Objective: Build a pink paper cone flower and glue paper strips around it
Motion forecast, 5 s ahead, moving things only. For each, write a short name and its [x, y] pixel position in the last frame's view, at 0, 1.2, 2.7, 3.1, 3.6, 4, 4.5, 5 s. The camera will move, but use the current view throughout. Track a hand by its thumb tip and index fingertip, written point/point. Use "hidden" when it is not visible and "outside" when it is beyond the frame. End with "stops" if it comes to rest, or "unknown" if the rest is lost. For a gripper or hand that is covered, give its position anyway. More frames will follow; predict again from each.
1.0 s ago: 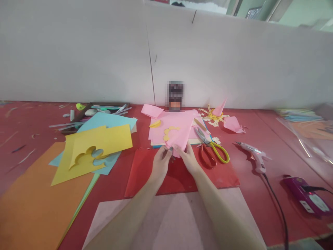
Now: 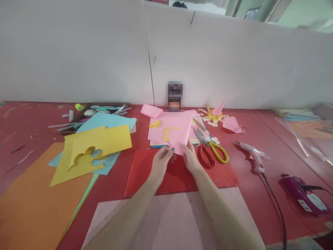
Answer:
left hand: [174, 149]/[172, 155] [173, 149]/[172, 156] [174, 149]/[173, 155] [173, 148]/[171, 156] [169, 148]/[168, 153] [168, 147]/[169, 154] [170, 148]/[168, 154] [170, 148]/[169, 153]
right hand: [180, 143]/[179, 134] [177, 145]/[180, 135] stops

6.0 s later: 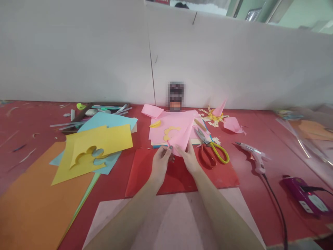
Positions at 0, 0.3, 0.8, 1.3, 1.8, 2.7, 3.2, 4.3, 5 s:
left hand: [173, 147]/[171, 153] [174, 149]/[172, 155] [174, 149]/[174, 153] [175, 149]/[173, 154] [175, 149]/[173, 155] [177, 151]/[176, 151] [177, 151]/[177, 153] [177, 150]/[178, 152] [176, 151]/[175, 155]
right hand: [176, 146]/[181, 133] [177, 146]/[183, 133] [178, 145]/[183, 132] [177, 146]/[180, 134] [176, 147]/[178, 136] [179, 145]/[181, 136] [178, 146]/[179, 136] [177, 149]/[178, 140] [179, 147]/[178, 140]

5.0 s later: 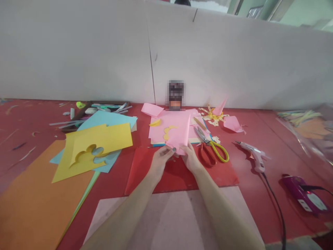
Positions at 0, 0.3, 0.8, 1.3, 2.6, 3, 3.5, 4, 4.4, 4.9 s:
right hand: [179, 146]/[177, 139] [184, 140]/[180, 134] [180, 143]/[181, 133] [178, 144]/[179, 135] [177, 144]/[179, 135] [176, 145]/[178, 136] [176, 145]/[180, 135] [177, 144]/[178, 137] stops

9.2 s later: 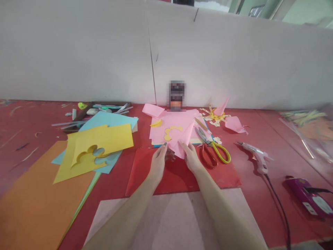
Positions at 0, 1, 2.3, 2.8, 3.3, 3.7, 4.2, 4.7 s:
left hand: [168, 144]/[171, 151] [165, 143]/[169, 145] [166, 144]/[168, 146] [170, 145]/[172, 147] [171, 146]/[170, 153] [174, 146]/[171, 154] [175, 146]/[173, 153] [168, 145]/[171, 149]
right hand: [181, 143]/[177, 138] [176, 148]/[175, 139] [175, 149]/[174, 141] [178, 145]/[177, 138] [178, 145]/[176, 139] [178, 144]/[176, 138] stops

